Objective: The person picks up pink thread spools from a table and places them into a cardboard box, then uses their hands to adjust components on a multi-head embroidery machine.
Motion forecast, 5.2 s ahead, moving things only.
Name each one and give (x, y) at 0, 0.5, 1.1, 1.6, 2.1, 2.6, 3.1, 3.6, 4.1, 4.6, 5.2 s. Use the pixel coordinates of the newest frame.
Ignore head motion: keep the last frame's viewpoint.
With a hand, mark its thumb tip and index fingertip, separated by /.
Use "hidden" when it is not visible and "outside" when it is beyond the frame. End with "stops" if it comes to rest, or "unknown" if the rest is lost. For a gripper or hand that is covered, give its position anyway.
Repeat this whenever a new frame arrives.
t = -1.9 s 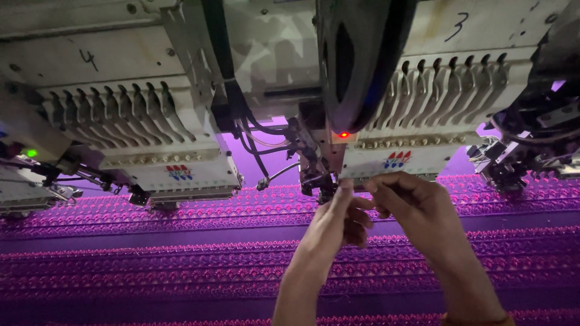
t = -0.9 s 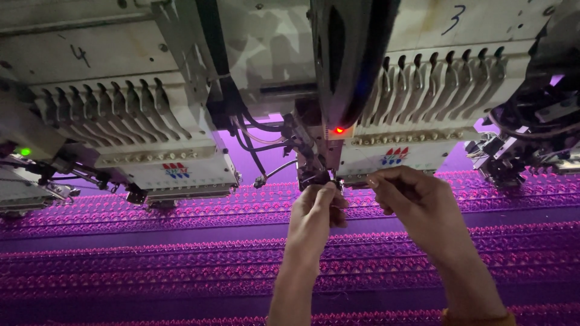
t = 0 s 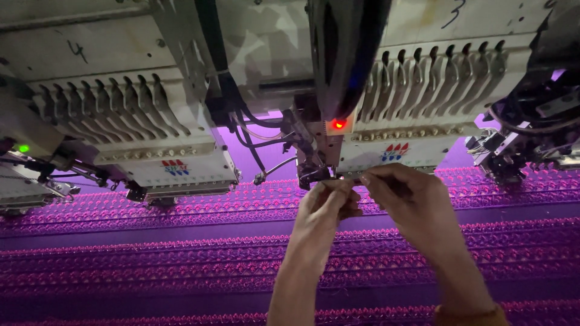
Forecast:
left hand: (346, 186)/(353, 189) (340, 184)/(341, 195) (347, 179)/(352, 190) (347, 183)/(346, 195) (340, 199)/(339, 201) (333, 194)/(340, 186) (335, 196)/(341, 183) (337, 196)/(343, 178) (336, 196)/(337, 200) (339, 196)/(340, 210) (337, 204)/(338, 208)
right hand: (368, 183)/(361, 176) (365, 176)/(361, 171) (369, 172)/(367, 168) (362, 183)/(361, 179) (348, 208)/(347, 196) (352, 193)/(357, 189) (351, 192)/(354, 191) (347, 191)/(353, 190) (354, 206)/(353, 203) (349, 208)/(341, 201) (347, 207)/(343, 200)

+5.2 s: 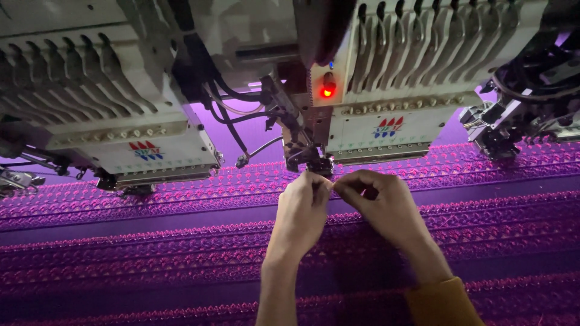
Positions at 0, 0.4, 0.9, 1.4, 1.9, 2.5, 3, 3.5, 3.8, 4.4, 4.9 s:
left hand: (327, 187)/(328, 191) (318, 176)/(319, 186) (318, 174)/(325, 170) (321, 178)/(328, 165) (324, 182)/(331, 158) (327, 185)/(331, 160) (327, 185)/(330, 160) (327, 186)/(329, 157) (327, 174)/(328, 160) (319, 186)/(321, 182) (237, 222)/(238, 229)
right hand: (338, 190)/(334, 182) (329, 183)/(331, 180) (340, 172)/(342, 176) (339, 173)/(341, 174) (340, 171)/(342, 172) (339, 171)/(344, 174) (336, 172)/(342, 173) (336, 173)/(341, 172) (335, 168)/(342, 171) (351, 192)/(342, 174) (338, 209)/(340, 161)

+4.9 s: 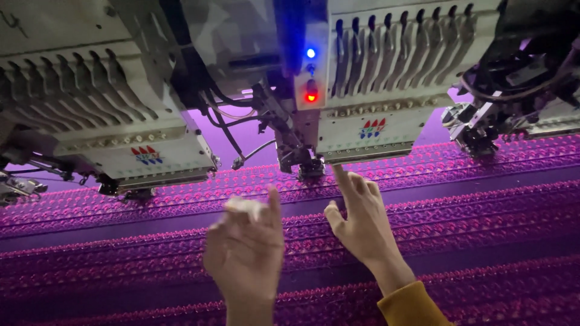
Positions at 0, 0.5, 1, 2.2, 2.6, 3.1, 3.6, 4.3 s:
left hand: (232, 217)/(233, 223) (319, 228)/(318, 231) (317, 219)/(315, 219) (350, 258)/(348, 255) (323, 244)/(328, 256) outside unknown
right hand: (330, 207)/(330, 161) (338, 190)/(324, 183) (340, 183)/(329, 171) (342, 163)/(342, 175) (347, 213)/(336, 193) outside unknown

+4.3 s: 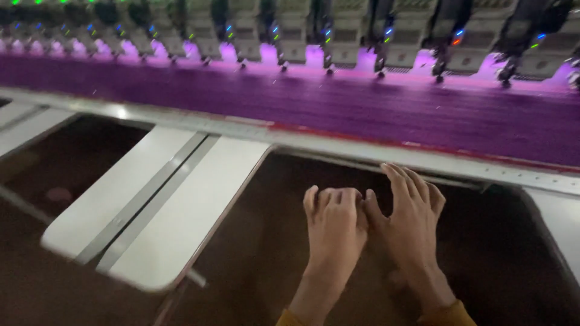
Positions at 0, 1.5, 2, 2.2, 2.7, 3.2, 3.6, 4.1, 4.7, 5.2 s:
left hand: (362, 205)/(360, 201) outside outside/(28, 321) outside/(63, 318) (131, 311)/(121, 297) (141, 304)/(121, 289) outside outside outside outside
right hand: (370, 194)/(382, 166) outside/(81, 308) (74, 314)/(68, 292) (100, 322)/(94, 297) (160, 302)/(169, 269) (162, 303)/(175, 272) outside/(100, 315) outside outside outside

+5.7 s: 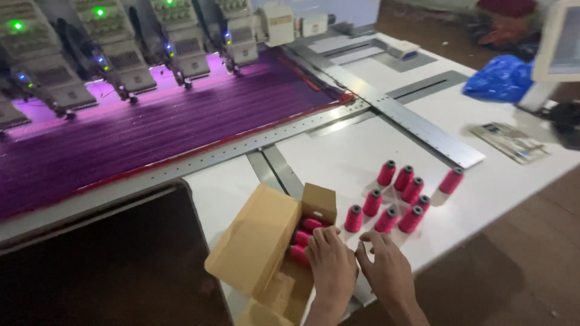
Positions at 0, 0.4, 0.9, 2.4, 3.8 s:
pink thread spool: (353, 218) (353, 218) (348, 222) (344, 225) (328, 228)
left hand: (345, 246)/(339, 237) (341, 222)/(336, 208) (366, 232)/(340, 208) (246, 259)/(257, 258) (285, 254)/(287, 253)
right hand: (358, 247)/(362, 243) (349, 222)/(345, 206) (351, 220)/(338, 205) (335, 206)/(313, 214) (330, 259)/(312, 218)

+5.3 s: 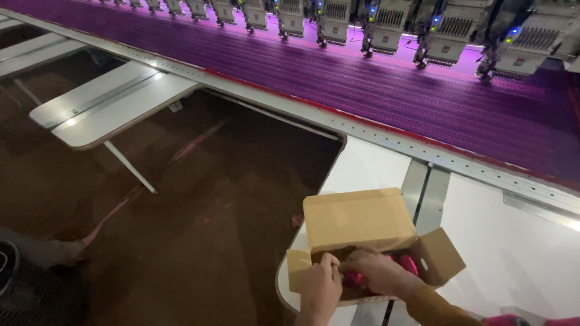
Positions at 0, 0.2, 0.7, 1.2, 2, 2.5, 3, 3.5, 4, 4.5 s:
pink thread spool: (355, 277) (362, 282) (361, 269) (359, 276) (384, 289) stops
pink thread spool: (504, 321) (504, 321) (504, 321) (504, 321) (498, 294) (402, 256) (402, 253) (425, 284) (417, 300) (418, 289)
open cardboard box: (367, 252) (369, 250) (365, 252) (365, 252) (395, 265) (415, 270) stops
left hand: (334, 267)/(336, 268) (335, 276)/(341, 271) (379, 298)/(365, 295) (367, 269)/(350, 281) (380, 280)/(374, 273) (364, 238)/(396, 269) (357, 259)/(363, 276) (350, 247)/(352, 258) (342, 241)/(348, 254) (358, 312)/(364, 300)
right hand: (367, 274)/(339, 274) (354, 282)/(348, 284) (414, 292)/(397, 286) (513, 320)/(528, 306) (484, 298)/(502, 281) (417, 259)/(413, 241) (418, 256)/(408, 232) (433, 261)/(404, 247) (416, 284)/(396, 269) (411, 273)/(396, 254)

